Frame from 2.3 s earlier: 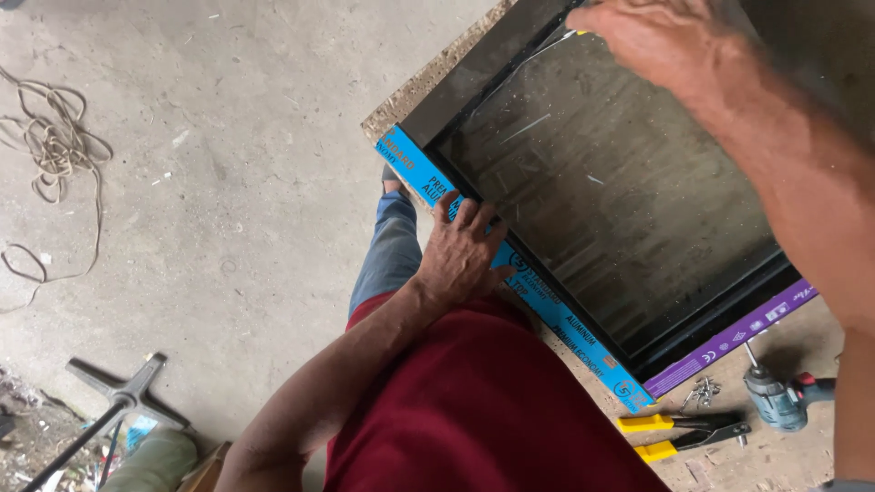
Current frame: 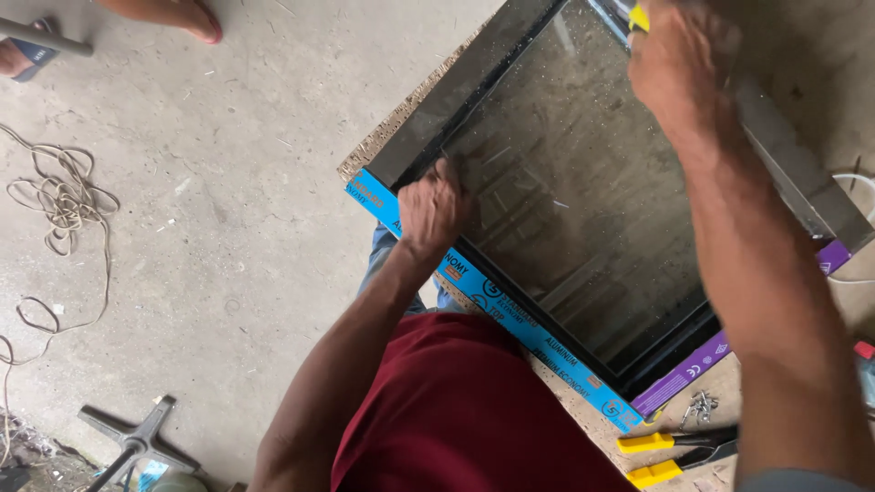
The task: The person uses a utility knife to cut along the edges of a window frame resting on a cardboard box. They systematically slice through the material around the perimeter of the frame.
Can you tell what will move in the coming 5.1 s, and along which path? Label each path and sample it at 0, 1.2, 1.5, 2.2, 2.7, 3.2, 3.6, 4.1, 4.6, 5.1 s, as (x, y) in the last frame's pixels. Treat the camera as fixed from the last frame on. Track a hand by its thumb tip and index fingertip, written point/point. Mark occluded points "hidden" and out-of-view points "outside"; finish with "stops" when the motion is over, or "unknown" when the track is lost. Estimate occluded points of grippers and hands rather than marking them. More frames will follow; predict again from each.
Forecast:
yellow utility knife: hidden (574, 79) (571, 82) (517, 145) (542, 181) (578, 64) (542, 94) (459, 202) (507, 226) (513, 265)
aluminum window frame with glass pane: (602, 191) (620, 185) (620, 186) (619, 188) (614, 184) (605, 185) (601, 197) (598, 205) (611, 201) (611, 201)
left hand: (453, 176)/(446, 176) (446, 138)/(410, 115) (447, 137)/(413, 114) (442, 128)/(417, 115) (432, 121)/(429, 104) (419, 119)/(427, 88) (418, 119)/(427, 90) (425, 122)/(424, 94) (372, 153)/(364, 120) (451, 240)/(393, 215)

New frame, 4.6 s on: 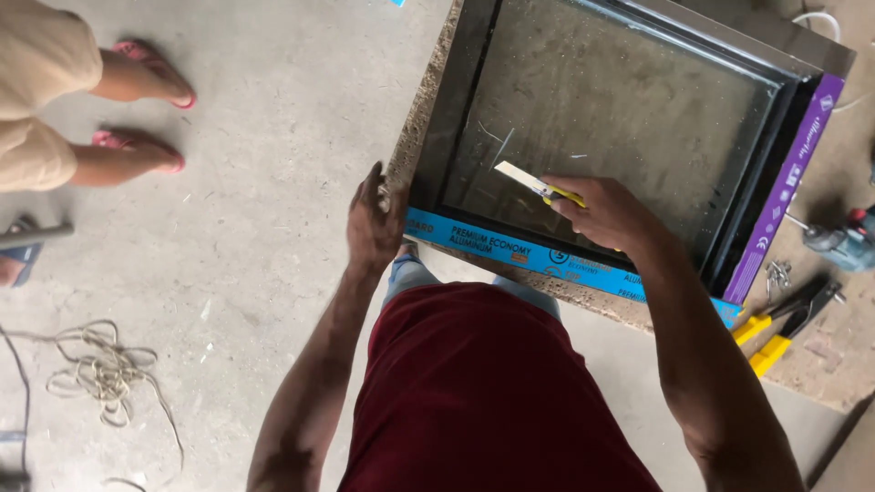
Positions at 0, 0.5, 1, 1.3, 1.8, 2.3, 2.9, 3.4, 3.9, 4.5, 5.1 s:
yellow utility knife: (551, 191) (566, 224) (553, 219) (527, 180) (489, 159) (498, 166) (543, 183) (601, 207) (632, 218) (656, 231) (703, 239)
aluminum window frame with glass pane: (622, 130) (622, 130) (597, 120) (600, 121) (602, 129) (589, 125) (592, 119) (611, 131) (630, 143) stops
left hand: (404, 185)/(381, 162) (507, 227)/(440, 232) (484, 215)/(429, 212) (417, 205)/(375, 211) (403, 197)/(383, 189) (400, 196)/(373, 192) (401, 203)/(405, 201) unknown
right hand: (556, 205)/(540, 181) (575, 230)/(553, 212) (558, 227)/(545, 208) (538, 182)/(517, 171) (493, 159)/(472, 157) (497, 169)/(480, 165) (549, 184)/(525, 182) (611, 207)/(581, 208) (642, 216)/(610, 219) (668, 236)/(635, 234) (711, 246)/(684, 257)

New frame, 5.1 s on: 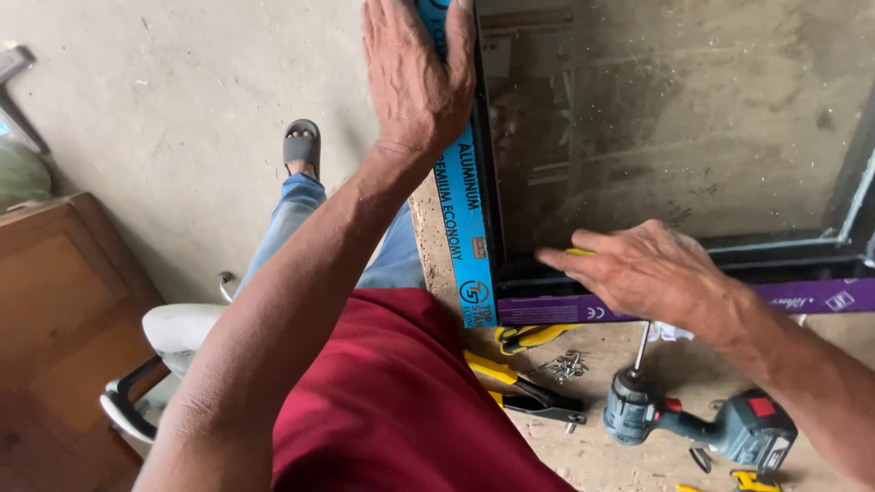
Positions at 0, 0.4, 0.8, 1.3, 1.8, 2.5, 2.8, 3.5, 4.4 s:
yellow utility knife: (577, 254) (581, 254) (583, 26) outside outside outside outside outside (497, 9)
aluminum window frame with glass pane: (677, 75) (677, 75) (677, 75) outside outside outside outside outside outside
left hand: (462, 3)/outside (469, 5)/outside outside outside outside outside outside outside outside
right hand: (571, 269)/(540, 248) (589, 256)/(551, 240) (580, 63)/outside outside outside outside outside outside (513, 61)/outside

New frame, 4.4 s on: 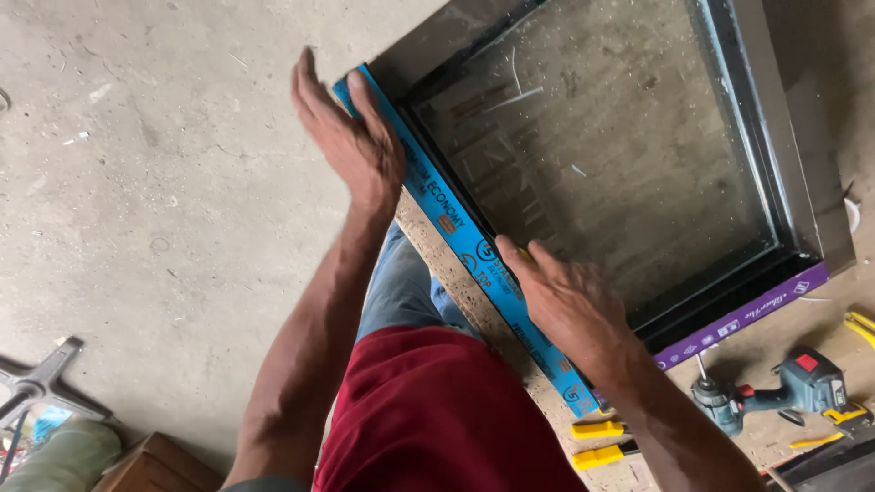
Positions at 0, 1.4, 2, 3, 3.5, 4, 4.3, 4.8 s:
yellow utility knife: (521, 256) (530, 281) (579, 352) (625, 385) (614, 392) (616, 407) (614, 393) (588, 301)
aluminum window frame with glass pane: (595, 157) (600, 167) (600, 177) (601, 181) (600, 181) (597, 178) (600, 179) (600, 164)
left hand: (365, 91)/(323, 63) (450, 167)/(397, 141) (455, 171)/(397, 141) (444, 166)/(395, 140) (435, 167)/(392, 137) (432, 159)/(388, 134) (439, 162)/(391, 135) (409, 168)/(356, 135)
right hand: (545, 279)/(504, 238) (546, 304)/(515, 264) (608, 383)/(564, 335) (643, 412)/(608, 363) (632, 417)/(596, 373) (634, 443)/(599, 388) (634, 426)/(600, 384) (592, 316)/(580, 274)

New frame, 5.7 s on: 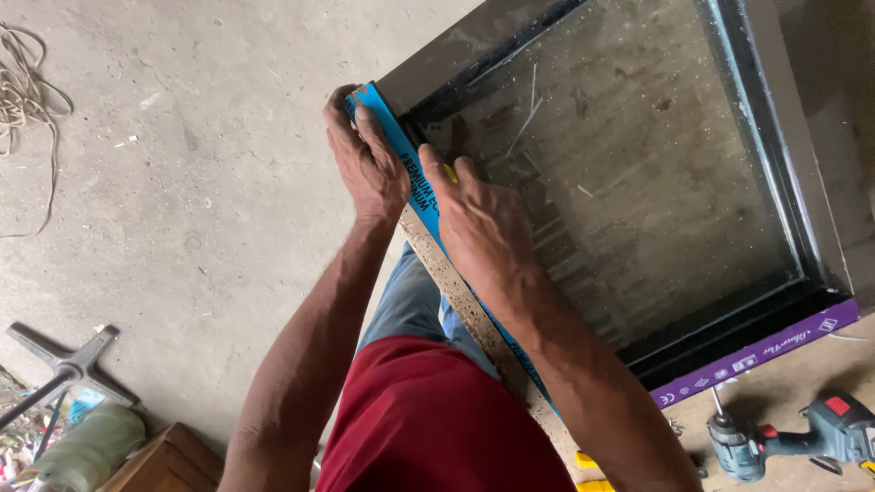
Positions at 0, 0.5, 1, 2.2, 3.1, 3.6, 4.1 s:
yellow utility knife: (448, 174) (497, 202) (463, 159) (512, 235) (519, 235) (526, 250) (490, 247)
aluminum window frame with glass pane: (615, 178) (622, 180) (625, 179) (629, 186) (625, 193) stops
left hand: (358, 112)/(355, 91) (355, 112)/(348, 90) (357, 110)/(347, 86) (446, 169)/(444, 161) (419, 227)/(440, 172) (436, 238)/(442, 181) (427, 188)/(435, 173)
right hand: (459, 197)/(430, 149) (504, 214)/(476, 172) (465, 168)/(449, 138) (507, 234)/(484, 204) (521, 248)/(498, 217) (521, 257)/(496, 224) (483, 263)/(465, 225)

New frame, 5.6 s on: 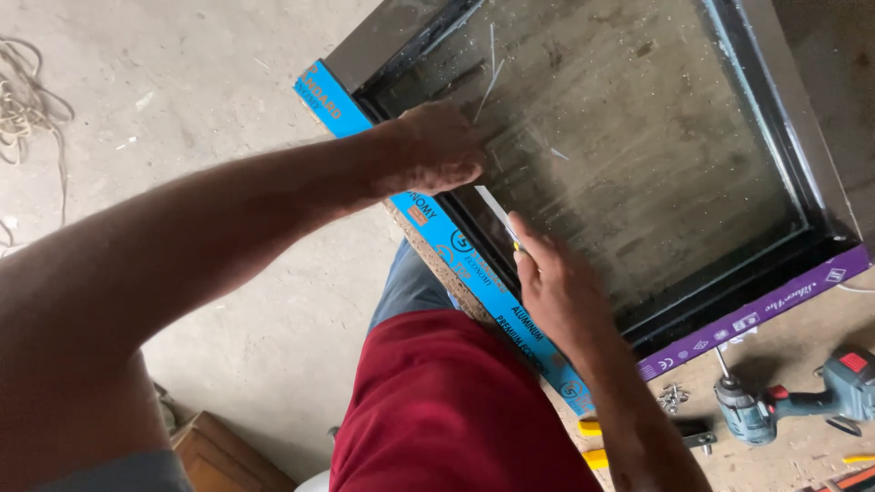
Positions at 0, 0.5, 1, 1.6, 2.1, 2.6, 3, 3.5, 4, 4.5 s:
yellow utility knife: (518, 243) (481, 201) (506, 226) (512, 229) (516, 229) (509, 216) (543, 237) (535, 223) (554, 255) (529, 241)
thin strip of trimmed sealant: hidden hidden hidden hidden (442, 190) (440, 192) (443, 192) (457, 200) (457, 210) (463, 209)
left hand: (451, 161)/(441, 171) (381, 123)/(392, 144) (392, 131)/(397, 147) (427, 174)/(419, 171) (438, 201)/(436, 185) (441, 199)/(436, 186) (450, 198)/(440, 191) (464, 206)/(454, 200) stops
right hand: (521, 250)/(512, 211) (481, 205)/(465, 180) (502, 229)/(484, 205) (503, 224)/(479, 206) (503, 222)/(484, 203) (510, 216)/(491, 197) (539, 234)/(518, 224) (537, 225)/(517, 209) (552, 253)/(534, 240) (529, 242)/(508, 223)

